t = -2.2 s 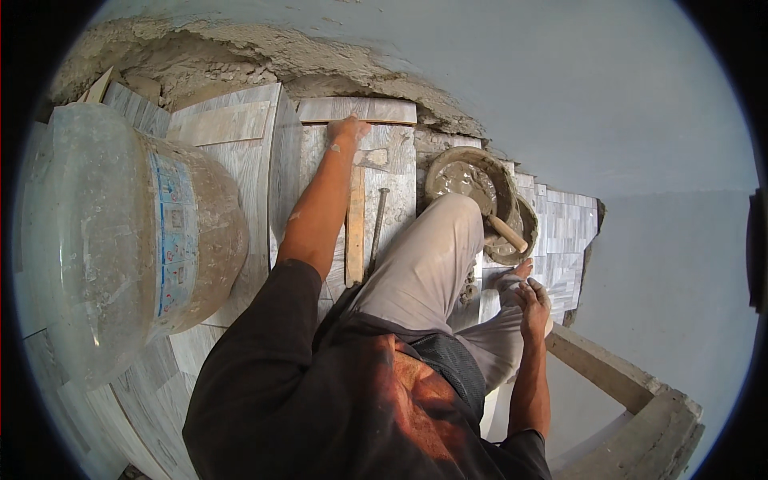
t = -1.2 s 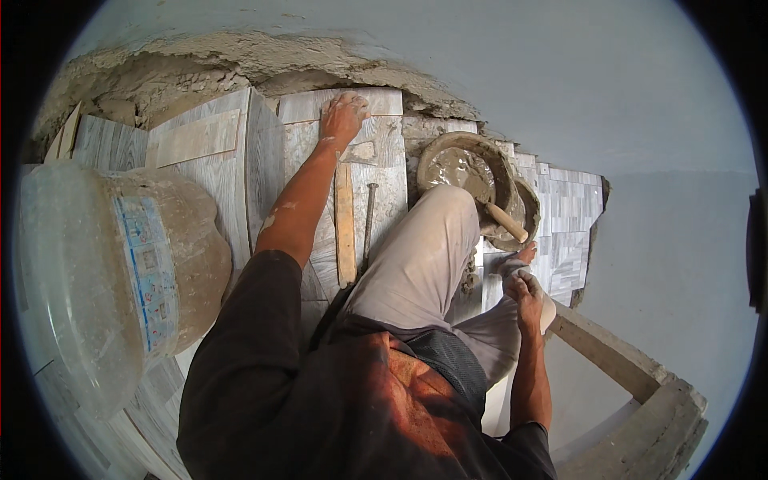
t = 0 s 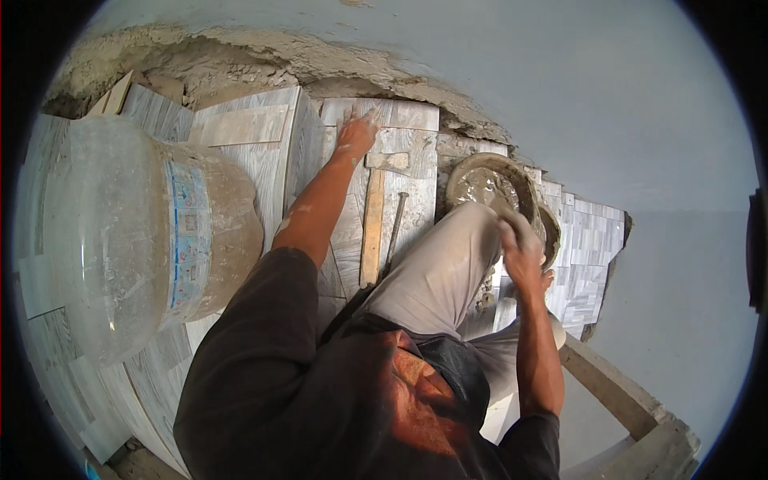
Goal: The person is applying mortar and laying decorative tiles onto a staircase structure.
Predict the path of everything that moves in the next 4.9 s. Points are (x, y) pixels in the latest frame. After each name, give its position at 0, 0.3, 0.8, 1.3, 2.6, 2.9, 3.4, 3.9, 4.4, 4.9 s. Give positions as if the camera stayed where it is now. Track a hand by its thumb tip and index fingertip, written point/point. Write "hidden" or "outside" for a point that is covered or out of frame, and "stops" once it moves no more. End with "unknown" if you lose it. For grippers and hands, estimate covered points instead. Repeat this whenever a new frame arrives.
wooden-handled hammer: (373, 220) (373, 220) (394, 213) (480, 147) (377, 118) (378, 119) (379, 127) (378, 125) (421, 133) (455, 153)
left hand: (379, 125)/(371, 107) (362, 136)/(358, 119) (364, 142)/(359, 123) (364, 140)/(361, 122) (373, 145)/(371, 132) (373, 144)/(371, 132) (372, 146)/(370, 137) (372, 146)/(371, 137) (371, 142)/(370, 125) (368, 145)/(369, 129)
right hand: (504, 227)/(503, 215) (400, 181)/(388, 156) (419, 170)/(407, 147) (516, 181)/(533, 168) (410, 146)/(419, 120) (407, 142)/(422, 119) (410, 150)/(425, 127) (409, 146)/(425, 121) (454, 164)/(469, 140) (491, 194)/(508, 173)

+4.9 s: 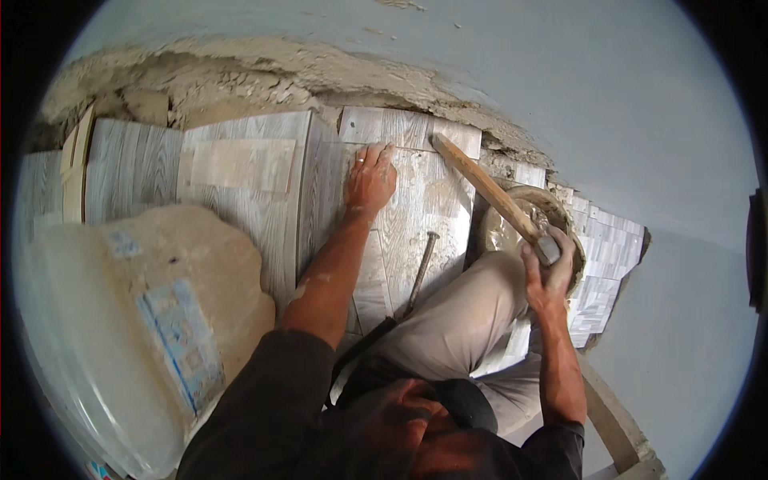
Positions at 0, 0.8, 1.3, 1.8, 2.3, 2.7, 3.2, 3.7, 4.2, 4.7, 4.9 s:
wooden-handled hammer: (494, 194) (497, 193) (476, 180) (422, 155) (481, 221) (408, 292) (391, 277) (398, 278) stops
right hand: (529, 253)/(552, 232) (529, 260)/(551, 240) (511, 239)/(538, 216) (470, 203)/(482, 174) (550, 248)/(563, 230) (439, 252)/(448, 243) (412, 229)/(427, 219) (476, 145)/(478, 140) (479, 142)/(485, 142) (474, 140)/(482, 149) (487, 138)/(490, 146)

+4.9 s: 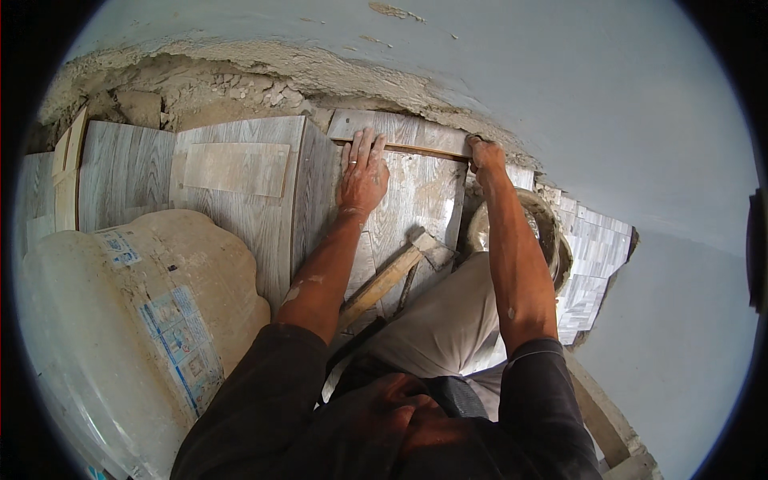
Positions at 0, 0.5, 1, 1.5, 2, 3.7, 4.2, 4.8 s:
narrow grey wood-look tile strip: (401, 132) (394, 137) (489, 201) (579, 347) (463, 298) (520, 251) (590, 268) (592, 287)
pointed mortar trowel: (526, 273) (526, 273) (526, 273) (526, 273) (528, 275) (563, 296) (584, 323) (573, 321)
left hand: (381, 164)/(379, 137) (372, 162)/(366, 131) (368, 163)/(369, 128) (492, 208)/(502, 210) (442, 278)/(483, 254) (507, 225)/(515, 212) (578, 273)/(574, 214) (577, 292)/(582, 236)
right hand: (467, 139)/(470, 147) (450, 149)/(449, 151) (551, 219)/(548, 216) (610, 369)/(620, 368) (550, 291)/(561, 279) (552, 334)/(565, 314) (557, 370)/(582, 358) (552, 355)/(573, 343)

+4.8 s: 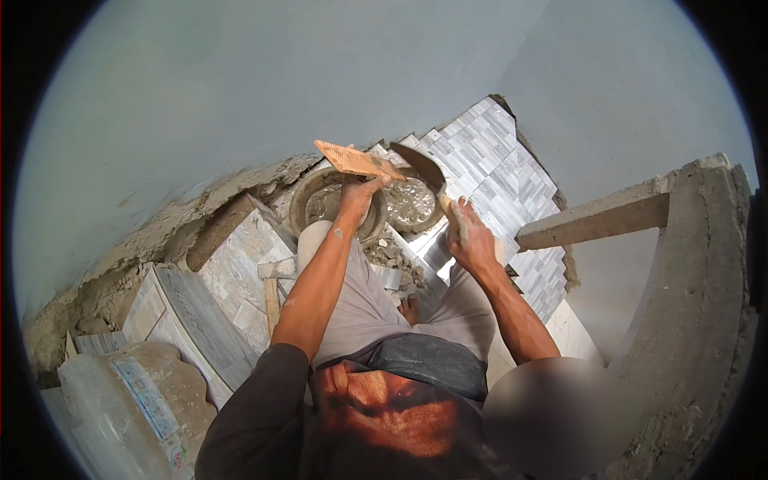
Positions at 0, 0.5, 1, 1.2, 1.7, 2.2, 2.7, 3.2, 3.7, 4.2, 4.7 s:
narrow grey wood-look tile strip: (360, 161) (355, 167) (178, 216) (73, 342) hidden (84, 406) hidden hidden (96, 451) (98, 434) hidden
pointed mortar trowel: (439, 192) (433, 196) (420, 186) (423, 190) (426, 193) (424, 193) (427, 195) (422, 198) (419, 200) stops
left hand: (390, 176)/(355, 147) (384, 179)/(353, 152) (200, 241)/(177, 179) (83, 380)/(48, 319) unknown
right hand: (455, 231)/(452, 203) (447, 223)/(443, 201) (438, 205)/(435, 194) (438, 209)/(436, 198) (439, 210)/(438, 198) (440, 211)/(441, 197) (443, 210)/(444, 197) (436, 216)/(437, 202) stops

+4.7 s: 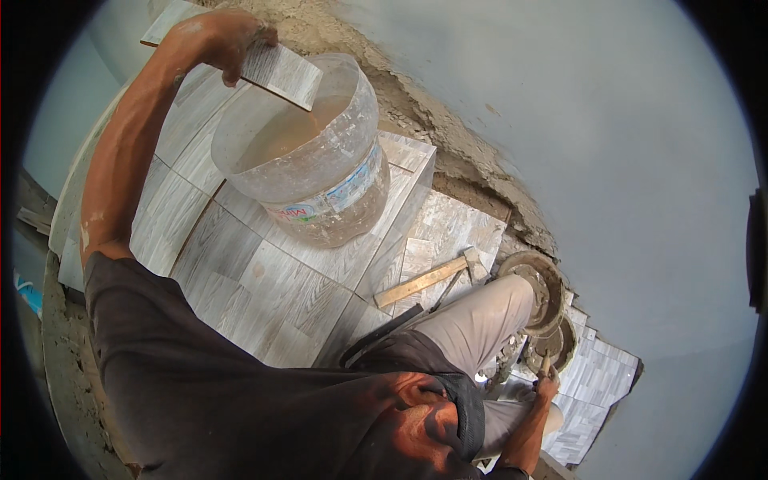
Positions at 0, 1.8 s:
left hand: (220, 80)/(266, 37) (474, 72)/(524, 42)

